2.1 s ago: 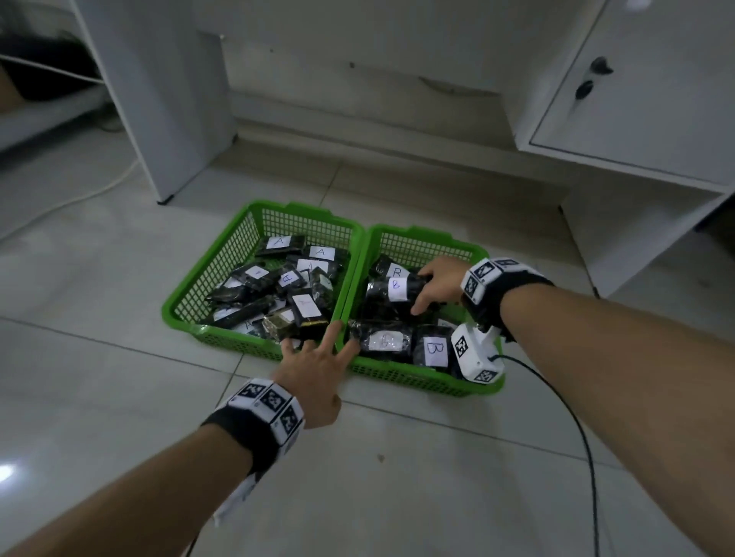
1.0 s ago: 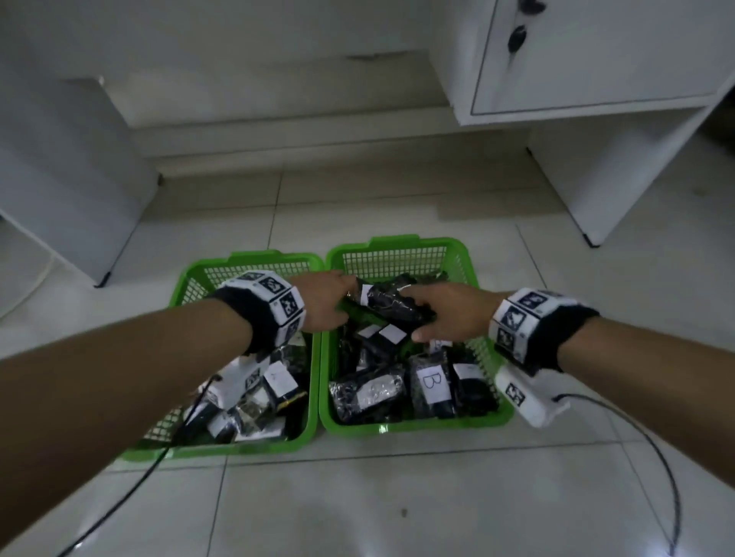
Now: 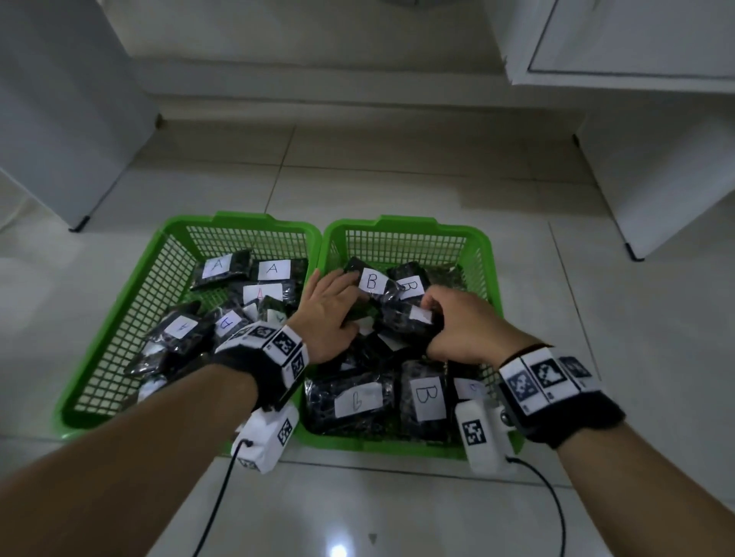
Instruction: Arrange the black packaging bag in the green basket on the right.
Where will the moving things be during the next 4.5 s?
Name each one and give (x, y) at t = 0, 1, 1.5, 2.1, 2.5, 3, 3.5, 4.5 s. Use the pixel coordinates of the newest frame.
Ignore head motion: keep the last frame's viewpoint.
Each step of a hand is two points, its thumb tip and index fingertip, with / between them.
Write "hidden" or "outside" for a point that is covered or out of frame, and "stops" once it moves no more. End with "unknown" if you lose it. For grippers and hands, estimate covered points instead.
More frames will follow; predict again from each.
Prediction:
black bag with white label: (410, 318) hidden hidden (418, 287) stops
black bag labelled B: (371, 281) (359, 255) (383, 260) stops
black bag labelled B: (408, 283) hidden hidden hidden hidden (431, 245) (389, 249) (379, 277)
left hand: (361, 321)/(368, 291) (320, 314)/(340, 254) (359, 291)/(383, 266) (357, 302)/(383, 259) (359, 303)/(381, 260) (351, 304)/(372, 262) (356, 299)/(370, 268) (364, 306)/(368, 270)
right hand: (435, 354)/(422, 318) (386, 276)/(377, 258) (388, 282)/(397, 259) (406, 285)/(431, 283) (428, 280)/(442, 268) (441, 266)/(443, 249) (395, 274)/(397, 244) (420, 312)/(432, 290)

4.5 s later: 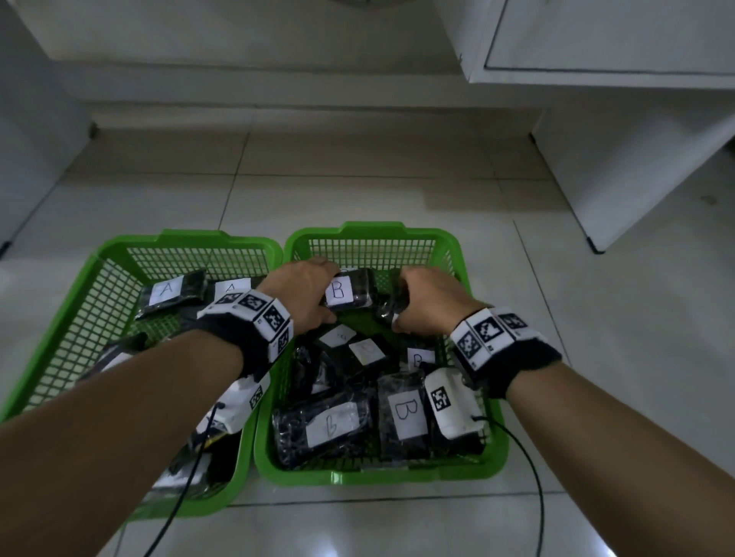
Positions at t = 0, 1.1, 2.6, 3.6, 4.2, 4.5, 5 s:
small bag with red B label: hidden hidden (312, 290) (308, 279) (362, 288) (359, 287) (361, 281)
small flat black bag with white label: (364, 355) (364, 355) (364, 346) (366, 344) (399, 285) (408, 292) (408, 292)
left hand: (333, 322)/(334, 282) (329, 317)/(333, 300) (311, 275)/(326, 264) (302, 265)/(308, 272) (353, 328)/(353, 279) (348, 319)/(351, 273) (359, 317)/(350, 271)
right hand: (393, 324)/(403, 300) (404, 283)/(404, 277) (375, 364)/(352, 340) (364, 339)/(366, 321) (410, 273)/(395, 266) (413, 278)/(412, 272) (422, 344)/(413, 313)

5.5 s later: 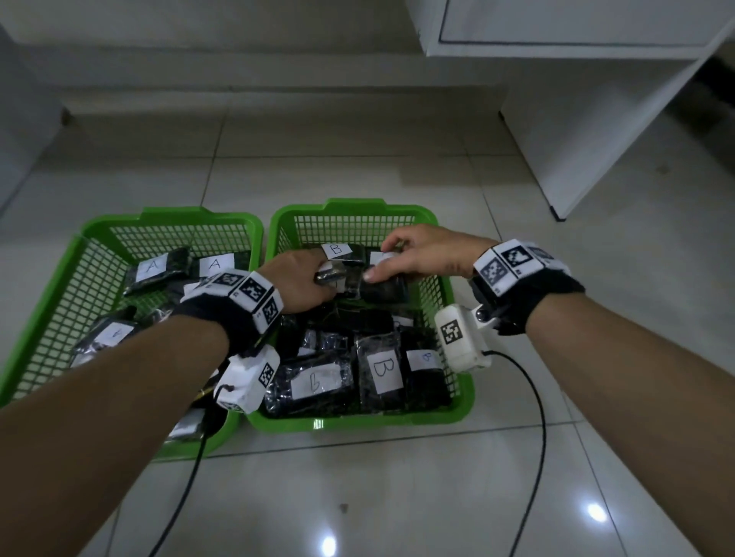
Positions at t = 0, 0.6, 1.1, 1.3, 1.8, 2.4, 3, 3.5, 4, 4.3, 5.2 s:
black bag with large B label: (381, 372) (381, 372) (379, 369) (382, 374) (421, 298) (430, 271) (431, 273) (378, 264) (379, 288) (375, 295) hidden
small bag with red B label: (333, 276) (295, 351) stops
long flat black bag: (356, 320) (356, 320) (356, 320) (356, 320) (356, 320) (356, 320) (356, 320) (356, 320) (356, 320) (356, 320) (364, 279)
left hand: (338, 293)/(326, 278) (359, 300)/(355, 256) (308, 277)/(306, 271) (302, 291)/(305, 278) (331, 326)/(324, 289) (396, 355)/(369, 325) (390, 348)/(396, 306) (372, 344)/(400, 322) (358, 328)/(382, 316) (332, 306)/(334, 290) (329, 264)/(339, 267)
right hand: (366, 281)/(380, 260) (327, 265)/(355, 294) (379, 366)/(392, 333) (386, 375)/(392, 342) (417, 273)/(413, 268) (436, 262)/(428, 260) (420, 256)/(419, 263) (388, 282)/(392, 263) (388, 302)/(378, 286) (391, 291)/(386, 291) (387, 303)/(378, 288)

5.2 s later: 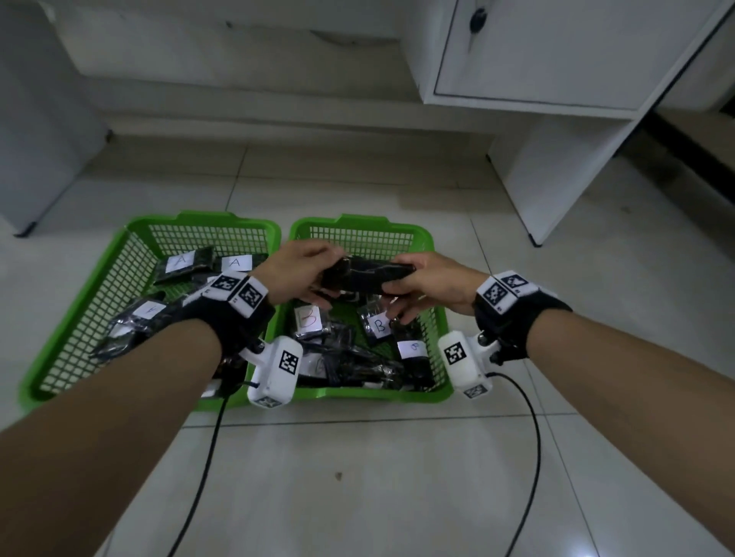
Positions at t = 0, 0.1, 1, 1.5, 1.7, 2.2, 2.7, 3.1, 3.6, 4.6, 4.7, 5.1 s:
shiny crinkled black bag: (312, 365) (312, 365) (312, 365) (312, 365) (312, 365) (312, 365) (312, 365) (312, 365) (308, 368) (348, 238) (350, 236) (323, 244)
long flat black bag: (367, 274) (365, 278) (342, 274) (325, 269) (345, 266) (311, 260) (305, 263) (306, 269) (298, 260) (294, 231) stops
left hand: (341, 256)/(348, 262) (336, 271)/(344, 263) (315, 281)/(303, 254) (312, 294)/(291, 264) (324, 287)/(315, 248) (293, 282)/(283, 254) (290, 280)/(273, 265) (288, 283)/(274, 273) (284, 278)/(269, 271) (278, 249)/(266, 243) stops
right hand: (386, 293)/(379, 283) (381, 293)/(373, 282) (354, 301)/(362, 264) (366, 302)/(378, 249) (357, 291)/(358, 251) (373, 302)/(367, 278) (345, 376)/(344, 357) (374, 318)/(375, 332) (316, 386)/(319, 353) (329, 244)/(343, 256) (334, 251)/(352, 255) (323, 270)/(334, 244)

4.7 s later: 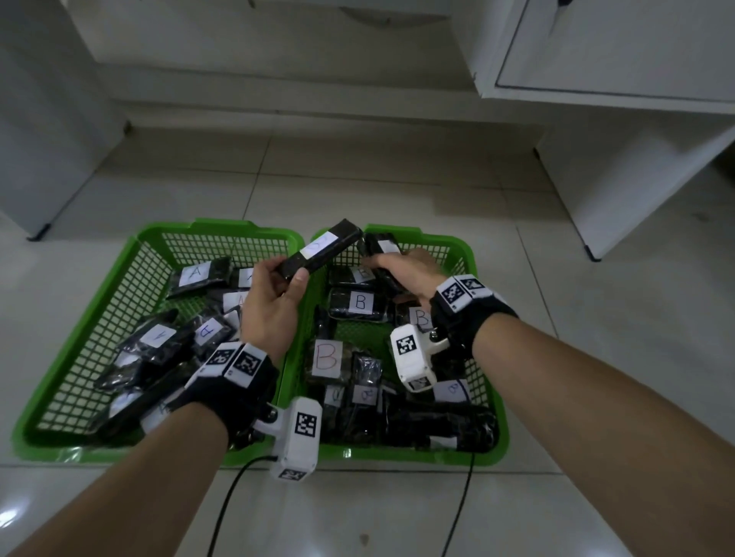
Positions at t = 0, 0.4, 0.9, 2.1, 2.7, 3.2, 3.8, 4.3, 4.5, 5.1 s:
shiny crinkled black bag: (385, 257) (353, 265) (361, 272) stops
black bag with white label band: (451, 393) (451, 393) (451, 393) (451, 393) (451, 393) (441, 375) (464, 293) (427, 272) (415, 277) (404, 274)
small bag with red B label: (328, 359) (328, 359) (328, 359) (336, 374) (377, 386) (364, 417) stops
long flat black bag: (319, 248) (321, 251) (333, 266) (330, 277) (327, 279) (351, 315) (358, 336) stops
left hand: (301, 271)/(288, 261) (305, 273)/(291, 263) (315, 288)/(301, 268) (303, 310)/(298, 296) (288, 305)/(300, 304) (325, 331)/(316, 315) (343, 356)/(329, 330) (347, 302)/(354, 263) (328, 324)/(348, 273) (323, 321)/(347, 272)
right hand: (364, 269)/(384, 271) (350, 289)/(363, 258) (404, 282)/(396, 265) (354, 369)/(358, 355) (395, 365)/(387, 358) (452, 397)/(434, 360) (460, 280)/(453, 276) (433, 259)/(431, 264) (423, 264)/(413, 268) (423, 281)/(416, 269)

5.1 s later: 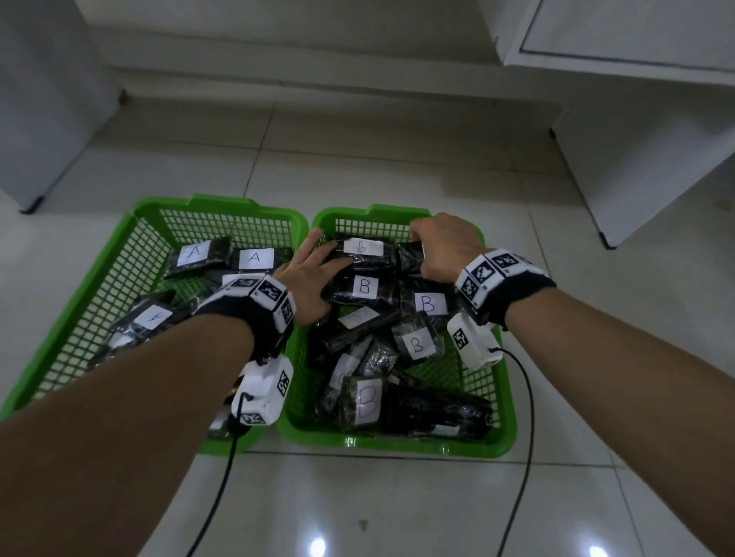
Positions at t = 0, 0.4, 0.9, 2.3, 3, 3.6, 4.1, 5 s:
black bag with white label band: (411, 257) (405, 265) (428, 264) stops
long flat black bag: (357, 323) (357, 323) (376, 316) (415, 285) (428, 292) hidden hidden hidden
glossy black bag labelled B: (342, 371) (342, 371) (342, 371) (342, 371) (349, 371) (388, 312) (366, 316) (365, 327)
left hand: (326, 304)/(351, 254) (321, 302)/(350, 254) (371, 337)/(356, 311) (366, 329)/(358, 309) (326, 347)/(335, 327) (363, 313)/(362, 299) (360, 312)/(359, 292) (340, 337)/(339, 308)
right hand: (431, 265)/(423, 252) (423, 259)/(421, 267) (412, 340)/(412, 317) (440, 300)/(429, 280) (351, 350)/(365, 351) (406, 287)/(403, 301) (379, 348)/(383, 307) (421, 330)/(411, 324)

